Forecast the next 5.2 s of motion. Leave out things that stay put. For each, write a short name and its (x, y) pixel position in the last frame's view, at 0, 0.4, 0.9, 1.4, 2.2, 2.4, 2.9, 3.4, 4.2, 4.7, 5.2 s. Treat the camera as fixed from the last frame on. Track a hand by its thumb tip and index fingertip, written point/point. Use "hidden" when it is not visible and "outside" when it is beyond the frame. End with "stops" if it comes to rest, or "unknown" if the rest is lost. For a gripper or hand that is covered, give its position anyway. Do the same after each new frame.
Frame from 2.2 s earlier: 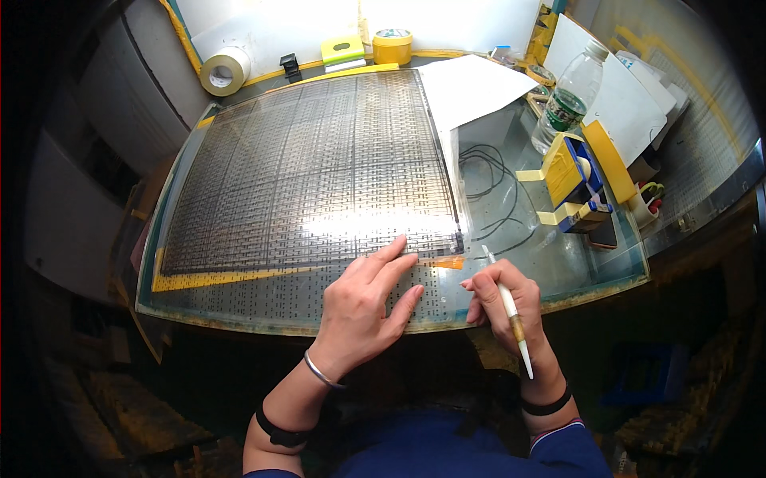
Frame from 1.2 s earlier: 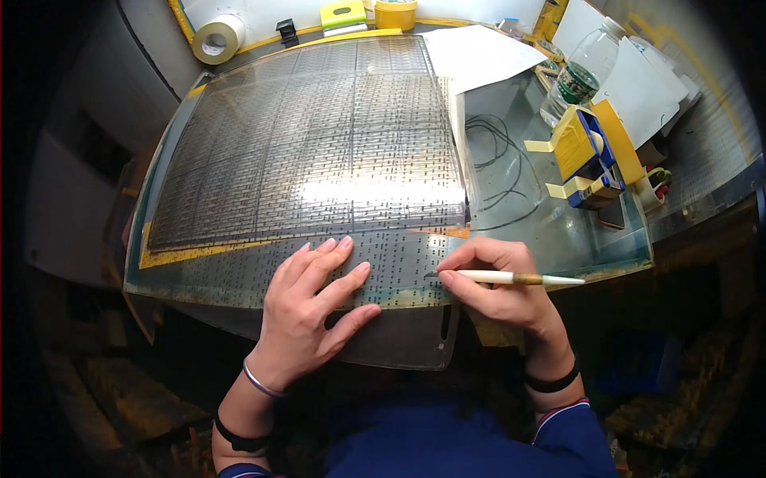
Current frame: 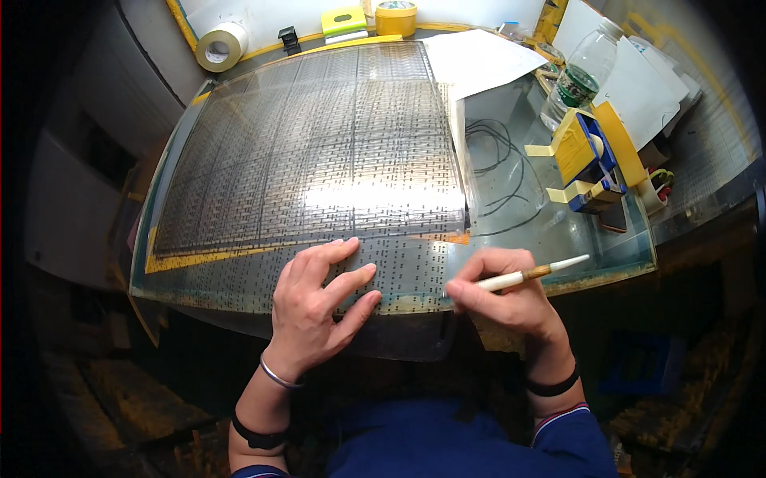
white pen-style craft knife: (517, 277) (495, 311) (534, 286) (526, 287) (503, 282) (505, 283) (504, 293) (502, 291) (510, 298) (503, 301) (499, 300)
left hand: (368, 296)/(367, 271) (375, 279)/(370, 233) (375, 279)/(370, 233) (374, 268)/(368, 222) (410, 339)/(369, 218) (365, 266)/(342, 208) (340, 239)/(347, 219) (343, 251)/(343, 224) (252, 292)/(221, 245) (244, 300)/(215, 260) (241, 280)/(217, 238)
right hand: (450, 286)/(455, 292) (448, 284)/(445, 276) (490, 246)/(475, 278) (484, 246)/(468, 264) (465, 244)/(456, 251) (463, 248)/(455, 251) (458, 260)/(455, 258) (456, 264)/(457, 259) (462, 282)/(464, 271) (452, 285)/(463, 271) (449, 285)/(460, 269)

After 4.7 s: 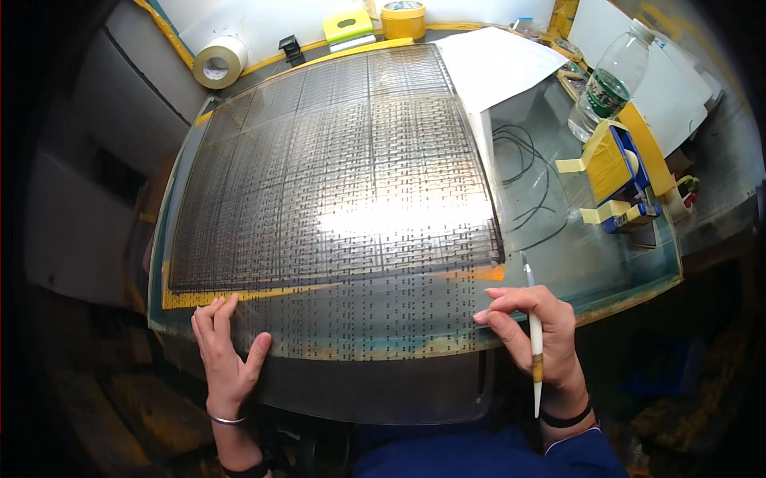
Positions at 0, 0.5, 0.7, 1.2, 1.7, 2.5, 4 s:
white pen-style craft knife: (535, 336) (531, 335) (529, 334) (530, 333) (535, 330) (575, 342) (489, 313)
left hand: (268, 337)/(233, 297) (262, 318)/(232, 275) (261, 315)/(234, 272) (262, 309)/(236, 270) (262, 307)/(237, 268) (312, 329)/(269, 273) (336, 363)/(286, 283)
right hand: (483, 320)/(494, 307) (480, 321)/(491, 305) (480, 318)/(491, 305) (483, 313)/(490, 302) (488, 308)/(495, 298) (567, 312)/(512, 275) (431, 325)/(426, 313)

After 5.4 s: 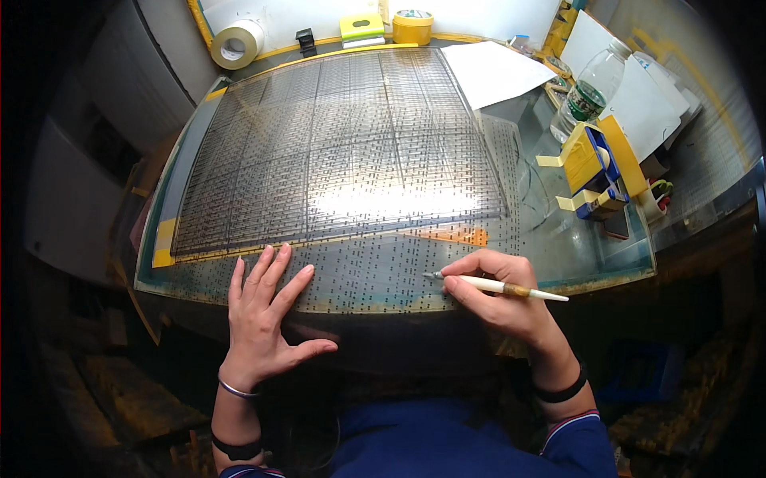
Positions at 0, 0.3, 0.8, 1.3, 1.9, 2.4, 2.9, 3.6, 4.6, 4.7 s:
right hand: (447, 282)/(446, 274) (449, 282)/(446, 275) (447, 281)/(447, 274) (449, 281)/(447, 275) (449, 289)/(448, 284) (446, 275)/(446, 270) (445, 276)/(445, 271) (447, 293)/(450, 290) stops

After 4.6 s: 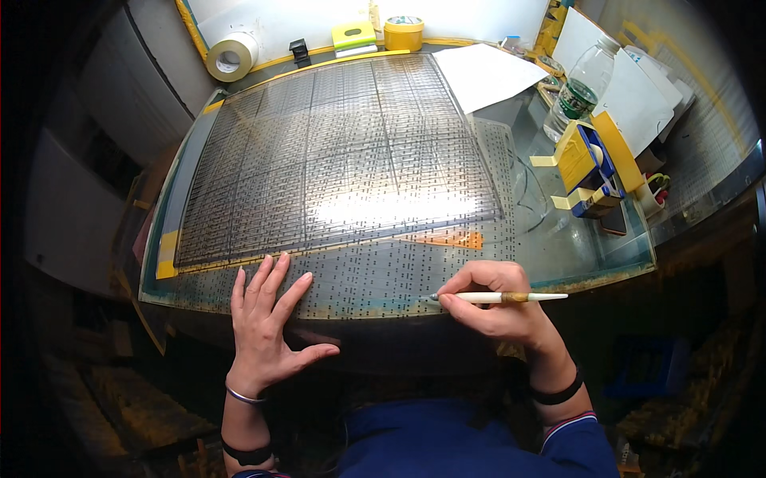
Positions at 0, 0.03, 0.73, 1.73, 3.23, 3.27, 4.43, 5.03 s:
white pen-style craft knife: (494, 298) (496, 298) (463, 325) (489, 352) (497, 284) (496, 284) (497, 288) (492, 293)
right hand: (446, 299)/(447, 297) (446, 301)/(447, 298) (429, 333)/(428, 311) (438, 357)/(422, 347) (450, 277)/(448, 274) (450, 277)/(449, 274) (448, 278)/(448, 275) (443, 288)/(442, 281)

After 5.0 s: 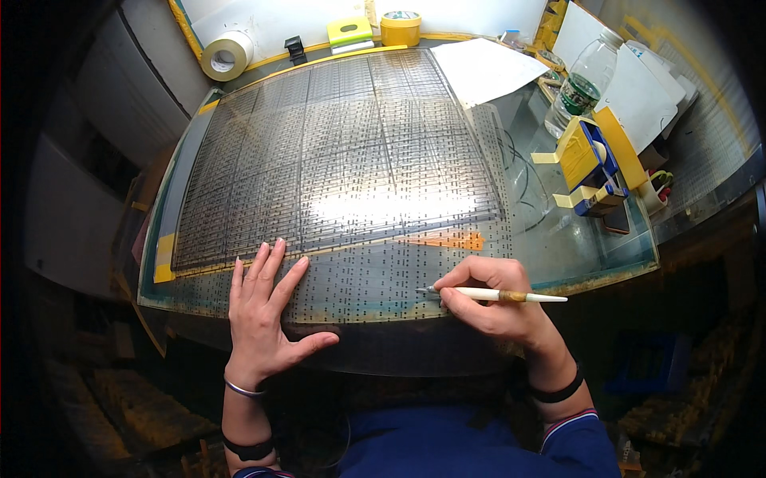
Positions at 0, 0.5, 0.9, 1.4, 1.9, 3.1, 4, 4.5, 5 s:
white pen-style craft knife: (493, 295) (487, 295) (485, 300) (493, 302) (494, 283) (509, 284) (456, 402) (460, 332) (486, 387)
clear film sheet with black dash pattern: hidden hidden (347, 203) hidden hidden (348, 202) (333, 208) (322, 207) (329, 201)
right hand: (444, 290)/(442, 284) (441, 292)/(437, 285) (440, 300)/(435, 291) (444, 309)/(441, 303) (446, 274)/(446, 264) (469, 258)/(463, 235) (414, 422)/(400, 407) (424, 327)/(425, 307) (441, 402)/(430, 389)

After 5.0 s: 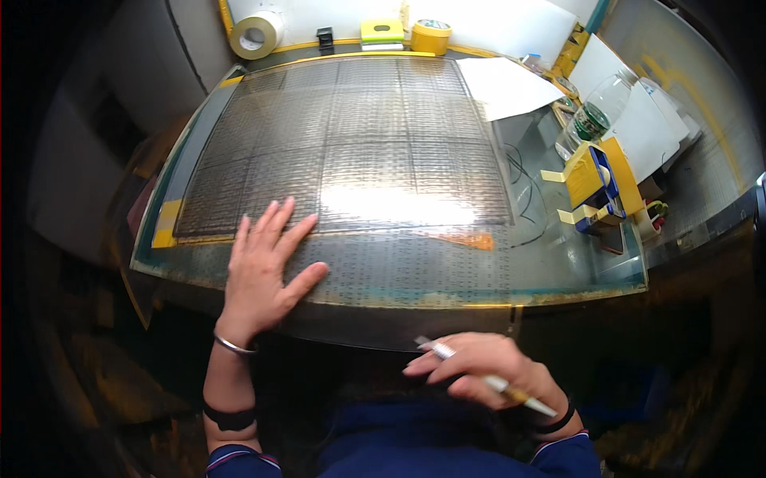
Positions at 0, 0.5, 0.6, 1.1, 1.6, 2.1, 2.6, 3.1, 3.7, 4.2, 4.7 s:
white pen-style craft knife: (488, 378) (553, 270) (554, 272) (565, 268) (556, 271) stops
clear film sheet with black dash pattern: (349, 188) (364, 170) (364, 169) (361, 166) (361, 163) (366, 162) (363, 161) hidden hidden hidden (360, 160)
left hand: (322, 267)/(309, 217) (295, 253)/(283, 206) (295, 250)/(281, 203) (294, 245)/(279, 200) (292, 237)/(277, 194) (292, 221)/(283, 182) (299, 222)/(284, 182) unknown
right hand: (444, 390)/(434, 377) (528, 233)/(509, 233) (532, 232)/(512, 233) (545, 227)/(527, 226) (535, 228)/(519, 228) (532, 235)/(517, 233) stops

